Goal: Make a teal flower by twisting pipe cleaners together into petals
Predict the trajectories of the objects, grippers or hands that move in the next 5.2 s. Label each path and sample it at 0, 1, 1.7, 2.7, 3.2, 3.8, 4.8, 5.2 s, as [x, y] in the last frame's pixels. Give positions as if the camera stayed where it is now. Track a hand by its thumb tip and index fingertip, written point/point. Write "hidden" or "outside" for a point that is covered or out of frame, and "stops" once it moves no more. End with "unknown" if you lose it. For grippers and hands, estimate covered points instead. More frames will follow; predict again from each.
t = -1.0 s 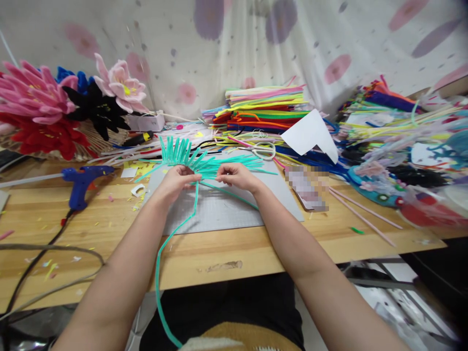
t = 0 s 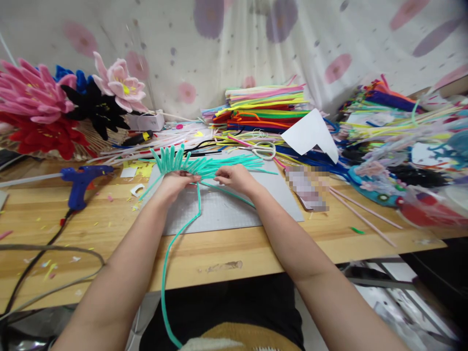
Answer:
teal pipe-cleaner fringe with long stem: [184, 167] [182, 167] [189, 169] [193, 165] [199, 158] [202, 156] [194, 164] [193, 167]
left hand: [202, 178]/[195, 175] [198, 181]/[192, 179] [208, 186]/[199, 182] [203, 179]/[201, 175] [207, 171]/[199, 166] [205, 173]/[207, 169] [211, 174]/[207, 181] [203, 178]/[204, 183]
right hand: [215, 179]/[216, 181] [217, 182]/[217, 174] [205, 187]/[204, 185] [205, 181]/[207, 178] [207, 171]/[211, 171] [207, 170]/[212, 169] [206, 178]/[207, 175] [206, 180]/[206, 180]

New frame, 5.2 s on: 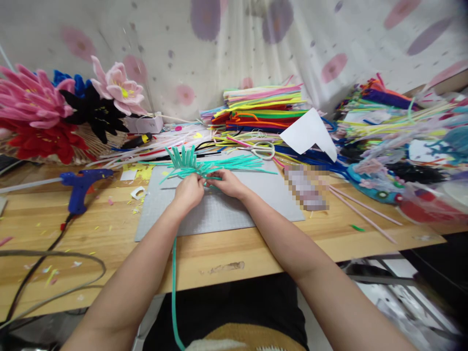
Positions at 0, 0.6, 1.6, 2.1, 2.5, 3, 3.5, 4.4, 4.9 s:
teal pipe-cleaner fringe with long stem: [193, 169] [197, 166] [206, 167] [208, 168] [209, 167] [209, 164] [208, 162] [200, 163] [198, 166]
left hand: [204, 179]/[204, 185] [208, 181]/[207, 182] [211, 180]/[212, 179] [214, 180]/[214, 181] [214, 179]/[215, 180] [213, 176]/[214, 178] [209, 173]/[209, 174] stops
right hand: [207, 182]/[206, 182] [208, 178]/[207, 178] [213, 177]/[216, 178] [214, 178]/[218, 177] [215, 178]/[218, 177] [211, 175]/[215, 174] [209, 172]/[214, 172] [208, 178]/[209, 172] [210, 186]/[211, 185]

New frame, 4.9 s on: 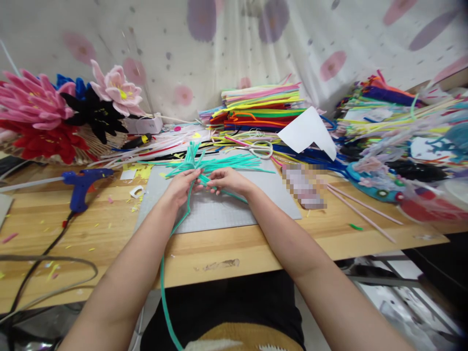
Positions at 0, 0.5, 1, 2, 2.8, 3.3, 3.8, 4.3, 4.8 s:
teal pipe-cleaner fringe with long stem: [195, 166] [197, 163] [192, 164] [205, 167] [210, 167] [211, 168] [207, 173] [210, 161] [209, 166]
left hand: [204, 169]/[203, 173] [204, 177]/[200, 181] [203, 177]/[195, 183] [201, 182]/[193, 184] [212, 162]/[208, 165] [216, 164]/[210, 165] [209, 169]/[205, 166] [203, 163]/[200, 166] [208, 166]/[207, 172]
right hand: [206, 185]/[208, 183] [210, 179]/[213, 175] [210, 182]/[211, 176] [212, 171]/[219, 156] [212, 151]/[220, 155] [209, 170]/[213, 172] [204, 178]/[206, 178] [208, 166]/[209, 165] [206, 172]/[207, 171]

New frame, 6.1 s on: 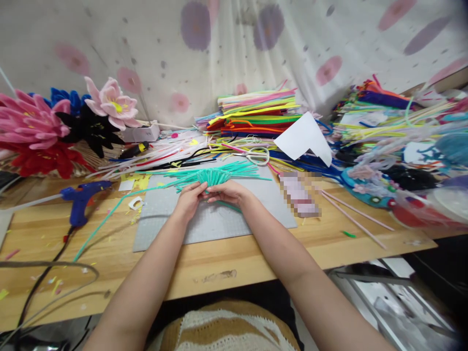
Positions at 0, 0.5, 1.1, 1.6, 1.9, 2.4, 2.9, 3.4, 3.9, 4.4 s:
teal pipe-cleaner fringe with long stem: [209, 178] [210, 177] [211, 174] [195, 166] [193, 165] [200, 162] [195, 165] stops
left hand: [210, 183]/[203, 191] [201, 177]/[202, 185] [200, 179]/[197, 183] [204, 177]/[201, 179] [207, 179]/[206, 182] [209, 181]/[205, 183] [207, 171]/[201, 177] [206, 178]/[199, 181] stops
right hand: [206, 191]/[205, 189] [209, 187]/[208, 188] [212, 182]/[215, 181] [199, 174]/[204, 178] [201, 172]/[208, 179] [204, 172]/[210, 178] [202, 175]/[208, 181] [202, 179]/[210, 184] [200, 183]/[201, 183] [202, 180]/[210, 182]

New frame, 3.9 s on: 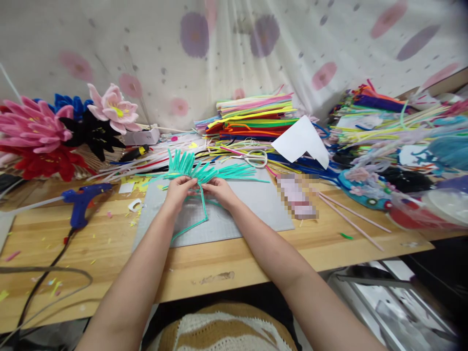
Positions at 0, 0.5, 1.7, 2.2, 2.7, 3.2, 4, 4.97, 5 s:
teal pipe-cleaner fringe with long stem: [192, 172] [193, 171] [195, 169] [196, 171] [199, 168] [196, 168] [196, 171] [201, 167] [201, 167]
left hand: [200, 179]/[195, 183] [204, 178]/[198, 182] [203, 178]/[199, 181] [208, 181]/[200, 184] [205, 176]/[200, 179] [206, 175]/[201, 181] [208, 180]/[199, 185] [206, 176]/[205, 180] [206, 176]/[205, 180]
right hand: [199, 186]/[200, 186] [201, 183]/[208, 185] [201, 181]/[208, 185] [201, 185]/[208, 186] [200, 182]/[206, 185] [205, 178]/[211, 180] [207, 178]/[212, 175] stops

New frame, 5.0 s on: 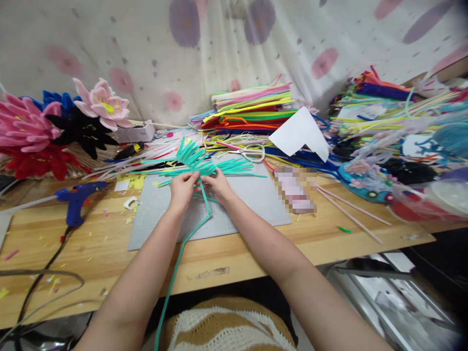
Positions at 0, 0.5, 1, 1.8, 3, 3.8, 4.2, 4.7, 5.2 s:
teal pipe-cleaner fringe with long stem: [196, 163] [198, 162] [196, 162] [195, 164] [179, 162] [198, 173] [191, 165] [194, 169] [193, 169]
single teal pipe cleaner: [215, 200] [215, 200] [215, 200] [215, 200] [203, 198] [249, 193] [244, 199] stops
left hand: [201, 172]/[200, 177] [200, 172]/[200, 176] [202, 171]/[199, 177] [199, 174]/[193, 178] [177, 172]/[176, 175] [192, 180]/[190, 180] [193, 182]/[189, 176] [196, 184]/[195, 183] [203, 184]/[202, 186]
right hand: [200, 177]/[208, 171] [199, 177]/[209, 170] [199, 179]/[209, 172] [202, 179]/[203, 175] [196, 196]/[198, 193] [209, 183]/[207, 185] [199, 186]/[196, 185] [201, 183]/[201, 186] [198, 184]/[202, 187]

